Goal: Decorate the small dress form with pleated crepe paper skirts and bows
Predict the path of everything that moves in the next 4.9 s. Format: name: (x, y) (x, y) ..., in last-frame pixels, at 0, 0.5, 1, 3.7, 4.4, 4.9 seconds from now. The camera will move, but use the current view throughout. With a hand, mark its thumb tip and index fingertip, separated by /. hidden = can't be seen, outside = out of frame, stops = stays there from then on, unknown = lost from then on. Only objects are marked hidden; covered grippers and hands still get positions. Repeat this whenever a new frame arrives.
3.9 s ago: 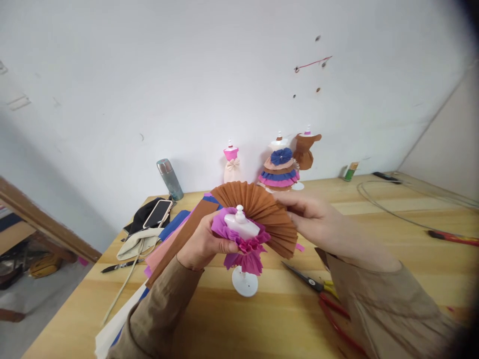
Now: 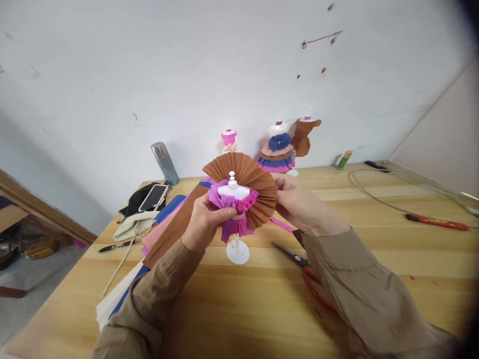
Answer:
right hand: (250, 195)/(244, 186) (246, 197)/(239, 185) (246, 196)/(244, 182) (242, 196)/(244, 194) (242, 200)/(255, 202) (241, 198)/(260, 202)

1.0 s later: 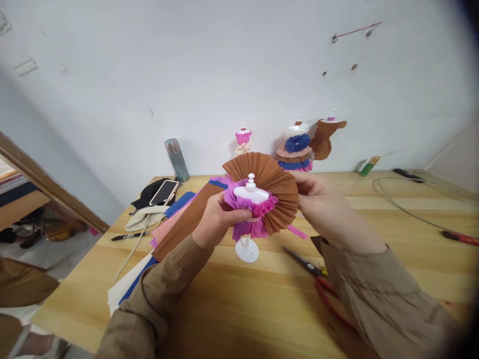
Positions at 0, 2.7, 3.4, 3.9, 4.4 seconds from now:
right hand: (263, 197)/(262, 183) (259, 196)/(261, 195) (259, 201)/(272, 203) (258, 198)/(277, 204) (258, 199)/(270, 204)

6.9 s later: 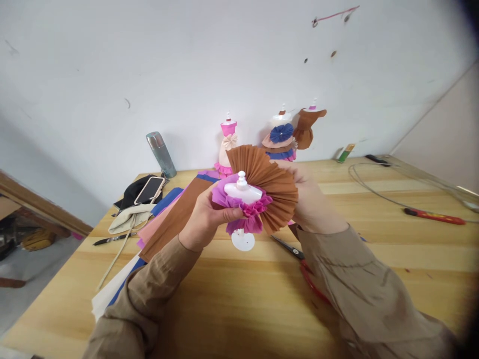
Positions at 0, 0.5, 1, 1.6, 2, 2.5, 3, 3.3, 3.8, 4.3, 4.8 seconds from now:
left hand: (248, 214)/(242, 189) (249, 210)/(245, 190) (246, 213)/(243, 185) (245, 215)/(250, 188) (248, 207)/(246, 188) (248, 206)/(246, 194) (250, 204)/(248, 197) (250, 204)/(249, 195) (250, 205)/(248, 195) (249, 205)/(249, 196) (252, 206)/(250, 201)
right hand: (254, 184)/(254, 176) (253, 186)/(253, 181) (254, 188)/(254, 181) (256, 184)/(259, 177) (255, 184)/(256, 177) (251, 190)/(251, 184) (249, 187)/(250, 180) (249, 188)/(254, 184) (256, 185)/(259, 176) (267, 176)/(265, 166) (262, 196)/(264, 189)

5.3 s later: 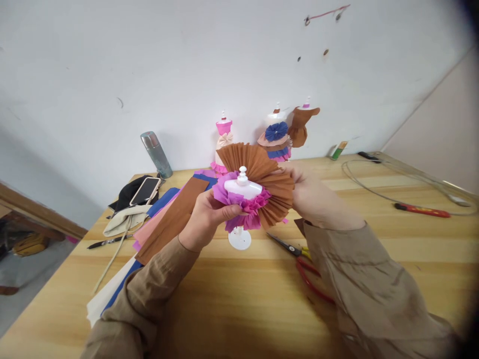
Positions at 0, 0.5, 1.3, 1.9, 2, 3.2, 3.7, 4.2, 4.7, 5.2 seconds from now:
small white dress form with magenta paper dress: (242, 199) (241, 196) (237, 196) (236, 194) (237, 194) (229, 188) stops
brown pleated crepe paper fan: (265, 173) (262, 169) (260, 171) (258, 171) (259, 169) (251, 167) stops
scissors with red and yellow handles: (298, 253) (298, 253) (305, 253) (308, 241) (297, 250) (283, 253) (283, 253) (283, 253) (292, 259) (295, 267)
white tape roll: hidden (331, 238) (331, 238) (331, 238) (331, 238) (331, 238) (313, 230) (300, 224) stops
left hand: (245, 208)/(242, 190) (245, 204)/(242, 189) (243, 200)/(240, 184) (244, 201)/(240, 186) (244, 201)/(239, 184) (231, 192)/(231, 174) (170, 169)/(194, 172) (293, 276)/(298, 280) (298, 259)/(292, 252) (293, 264)/(294, 260)
right hand: (254, 196)/(252, 192) (295, 209)/(284, 210) (320, 264)/(303, 246) (297, 257)/(289, 225) (291, 271)/(279, 234) (254, 218)/(248, 203) (276, 211)/(267, 207) (309, 233)/(297, 236) (310, 237)/(301, 240) (314, 233)/(303, 236)

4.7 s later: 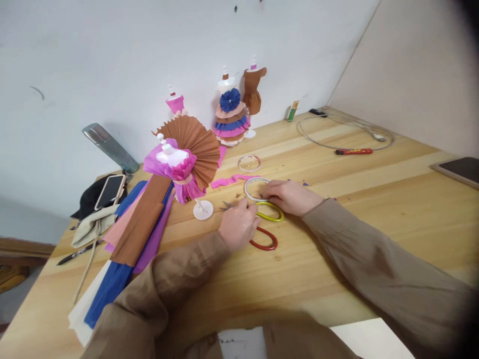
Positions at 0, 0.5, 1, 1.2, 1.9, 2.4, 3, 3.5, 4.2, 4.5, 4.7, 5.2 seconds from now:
brown pleated crepe paper fan: (197, 144) (197, 144) (197, 144) (197, 144) (198, 149) (189, 143) (187, 140) (191, 140) (192, 142) stops
scissors with red and yellow handles: (254, 219) (257, 225) (257, 235) (257, 235) (247, 227) stops
white tape roll: (258, 188) (258, 187) (269, 182) (268, 183) (266, 177) stops
left hand: (258, 218)/(254, 214) (255, 223)/(257, 220) (259, 221)/(257, 227) (261, 231)/(259, 237) (186, 189)/(175, 166) (180, 180)/(165, 141) (181, 175)/(165, 145) (184, 175)/(168, 147) (185, 179)/(169, 148) (186, 180)/(171, 152) (188, 180)/(174, 155) (189, 182)/(175, 158)
right hand: (268, 196)/(262, 201) (271, 192)/(264, 197) (291, 187)/(269, 189) (286, 184)/(270, 184) (190, 167)/(185, 152) (185, 155)/(182, 133) (180, 148)/(176, 135) (179, 154)/(180, 143) (178, 156)/(181, 147) (177, 153)/(178, 144) (175, 150)/(176, 143) (179, 150)/(179, 142)

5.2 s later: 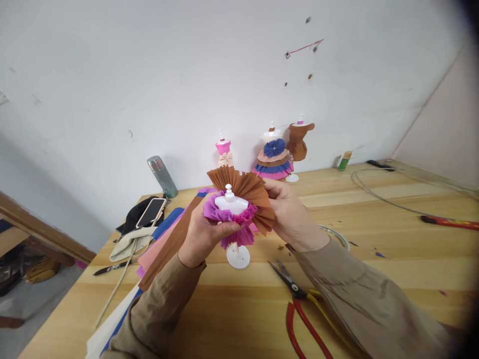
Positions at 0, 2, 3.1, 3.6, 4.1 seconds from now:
small white dress form with magenta paper dress: (232, 213) (229, 215) hidden (221, 223) (224, 228)
brown pleated crepe paper fan: (251, 190) (249, 193) (222, 190) (219, 192) (221, 198)
right hand: (243, 197)/(243, 188) (266, 176)/(253, 196) (245, 207)/(228, 194) (241, 212)/(224, 196) (232, 213)/(237, 223)

